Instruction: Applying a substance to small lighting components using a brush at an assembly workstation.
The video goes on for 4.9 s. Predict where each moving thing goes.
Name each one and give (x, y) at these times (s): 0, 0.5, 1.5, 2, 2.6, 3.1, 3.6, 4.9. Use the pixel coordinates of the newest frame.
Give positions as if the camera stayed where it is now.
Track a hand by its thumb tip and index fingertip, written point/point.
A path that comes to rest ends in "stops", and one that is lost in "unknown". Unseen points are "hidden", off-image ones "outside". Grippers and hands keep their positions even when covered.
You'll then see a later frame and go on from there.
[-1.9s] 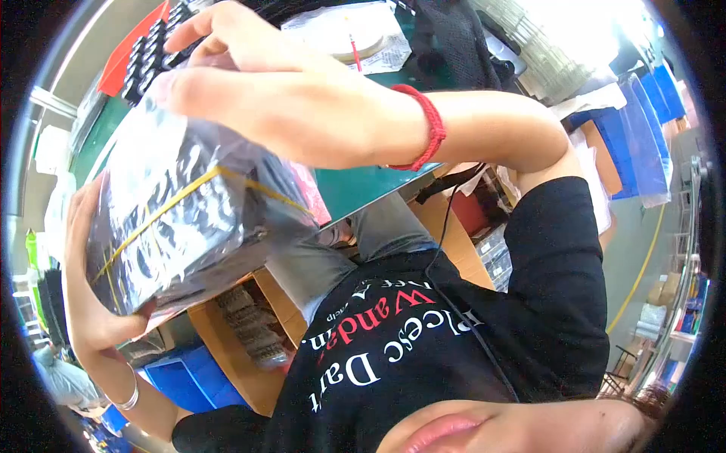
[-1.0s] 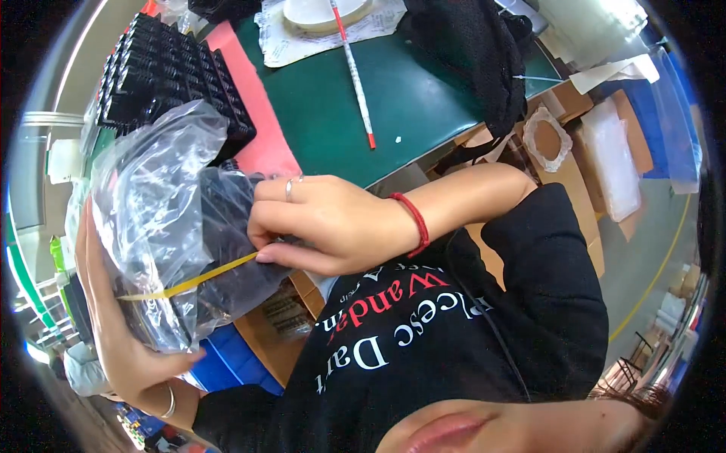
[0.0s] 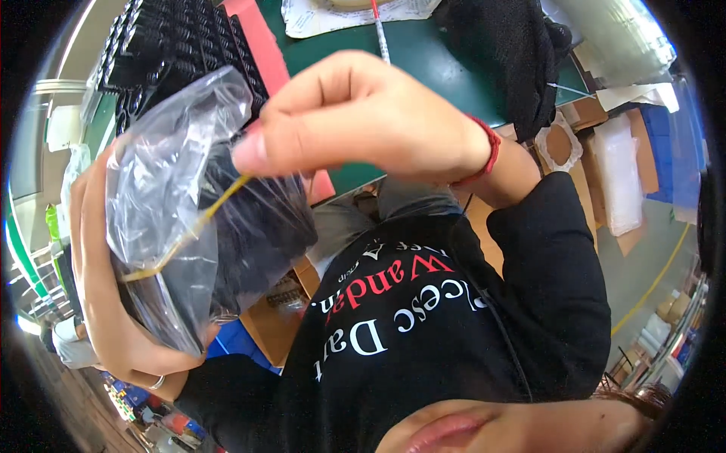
bundle of black trays in a clear plastic bag: (206, 221) (210, 212) (258, 317) (272, 335) (290, 317) stops
yellow rubber band: (198, 224) (184, 197) (275, 323) (253, 313) hidden hidden hidden hidden
black cylindrical lens component: (244, 143) (244, 143) (244, 143) (244, 143) (243, 146) (271, 127) (263, 133) (179, 12)
left hand: (213, 317)/(103, 155) (214, 318)/(113, 137) (259, 384)/(174, 357) (273, 362)/(230, 353) (289, 331)/(262, 333) stops
right hand: (259, 159)/(269, 182) (238, 172)/(249, 168) (321, 300)/(290, 274) (313, 292)/(306, 276) (255, 167)/(224, 179) (277, 130)/(242, 141) (259, 143)/(236, 141) (146, 56)/(154, 12)

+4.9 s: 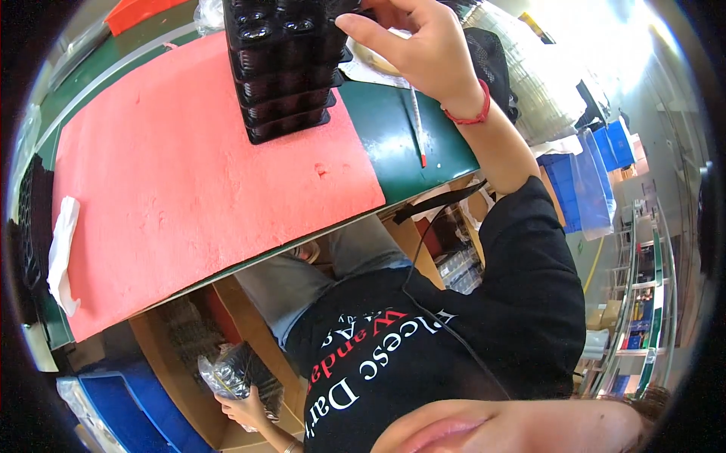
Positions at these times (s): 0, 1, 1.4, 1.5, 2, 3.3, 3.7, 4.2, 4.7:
bundle of black trays in a clear plastic bag: (240, 379) (257, 407) (271, 388) (273, 384) (242, 386) (231, 381) stops
black plastic tray with round holes: hidden hidden hidden hidden hidden hidden hidden (39, 211) (45, 134)
left hand: (249, 392)/(213, 394) (246, 411)/(264, 433) (259, 390)/(276, 414) (258, 387)/(273, 409) (233, 382)/(239, 403) (166, 329)/(151, 327) (143, 227)/(124, 204) (33, 227)/(25, 223) (55, 169)/(32, 160)
right hand: (351, 22)/(370, 1) (304, 247)/(263, 226) (234, 244)/(175, 234) (235, 244)/(176, 229) (255, 225)/(188, 205) (276, 317)/(253, 313) (341, 292)/(330, 288) (421, 235)/(422, 223) (436, 235)/(442, 229)

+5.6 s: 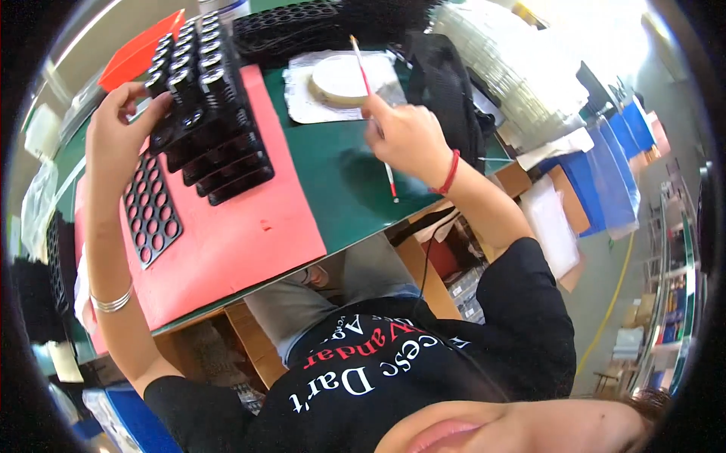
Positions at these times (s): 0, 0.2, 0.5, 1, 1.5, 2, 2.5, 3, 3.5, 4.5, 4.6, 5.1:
thin red and white brush: (375, 119) (388, 70) (416, 35) (411, 31) (422, 53) (417, 51) (419, 54) (467, 89) (401, 135) (402, 117) (410, 121) (424, 117)
black cylindrical lens component: (149, 103) (135, 84) (286, 242) (279, 236) (272, 226) (274, 220) (278, 218) (291, 199) (293, 191) (295, 197) (301, 214) (136, 134)
left hand: (159, 99)/(144, 95) (141, 90)/(126, 84) (261, 244)/(266, 209) (276, 245)/(278, 216) (271, 234)/(273, 205) (274, 229)/(272, 202) (277, 227)/(275, 202) (282, 211)/(278, 191) (280, 206)/(275, 185) (273, 205)/(281, 177) (277, 228)/(284, 196) (133, 141)/(133, 131)
right hand: (375, 124)/(374, 113) (389, 70)/(376, 65) (390, 22)/(384, 16) (414, 27)/(415, 30) (432, 38)/(416, 55) (436, 26)/(418, 49) (453, 32)/(431, 50) (530, 36)/(510, 48) (506, 63)/(468, 82) (513, 66)/(474, 83) (509, 53)/(476, 73) (449, 21)/(449, 45)

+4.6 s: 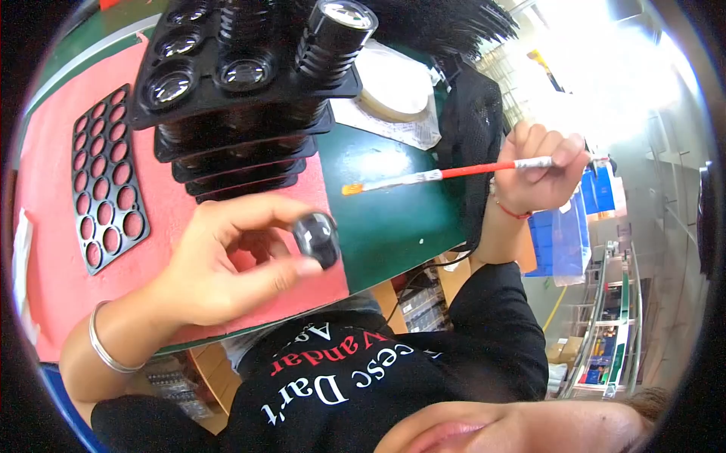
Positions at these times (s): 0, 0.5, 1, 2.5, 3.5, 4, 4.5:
thin red and white brush: (471, 170) (475, 164) (465, 155) (463, 146) (461, 139) (455, 136) (452, 130)
black cylindrical lens component: (316, 239) (104, 68) (114, 89) stops
left hand: (312, 275)/(323, 229) (103, 76)/(107, 61) (111, 104)/(112, 87) (440, 411)/(483, 415) (449, 400)/(482, 413) (482, 437)/(503, 430) (351, 225)/(362, 217)
right hand: (593, 158)/(561, 162) (541, 85)/(534, 110) (530, 81)/(524, 104) (527, 76)/(522, 97) (524, 78)/(519, 97) (523, 78)/(516, 98) (518, 76)/(511, 95)

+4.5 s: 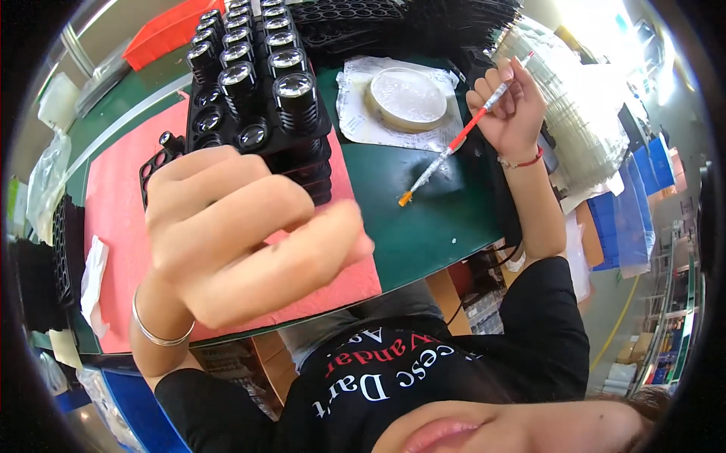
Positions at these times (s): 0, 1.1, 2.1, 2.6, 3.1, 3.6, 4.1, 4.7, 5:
thin red and white brush: (466, 130) (482, 132) (468, 131) (478, 100) (500, 86) (487, 81) (504, 81) (484, 145) (465, 152)
black cylindrical lens component: (239, 88) hidden (235, 87) (214, 69) (340, 259) (335, 242) (335, 229) (333, 215) (334, 215)
left hand: (331, 226)/(326, 219) (406, 422)/(434, 408) (237, 101)/(185, 114) (211, 90)/(189, 63) (328, 274)/(340, 244) (328, 259)/(336, 230) (333, 249)/(334, 226) (342, 231)/(330, 220) (341, 230)/(329, 221)
right hand: (516, 60)/(512, 82) (519, 59)/(519, 82) (518, 61)/(515, 82) (549, 65)/(534, 81) (518, 70)/(497, 81) (507, 66)/(487, 79) (547, 69)/(520, 81) (562, 72)/(548, 99) (565, 92)/(538, 115)

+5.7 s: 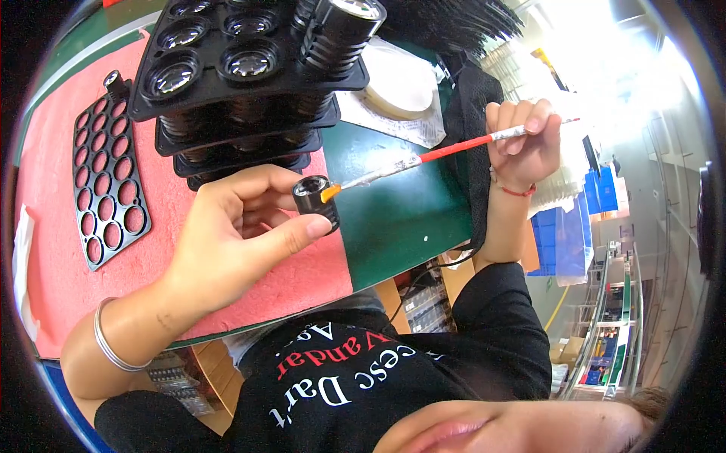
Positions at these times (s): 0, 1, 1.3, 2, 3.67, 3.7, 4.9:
thin red and white brush: (454, 148) (487, 107) (481, 107) (467, 105) (497, 92) (499, 93) (479, 109)
black cylindrical lens component: (316, 204) (91, 184) (96, 97) (96, 99) hidden hidden hidden
left hand: (320, 224)/(308, 200) (95, 216)/(103, 163) (92, 107)/(95, 90) (96, 115)/(99, 96) (293, 247)/(299, 216) (291, 247)/(297, 216) (306, 245)/(289, 213)
right hand: (566, 120)/(533, 130) (549, 81)/(542, 97) (546, 79)/(538, 96) (538, 76)/(529, 91) (532, 81)/(501, 89) (534, 82)/(503, 89) (542, 78)/(535, 93)

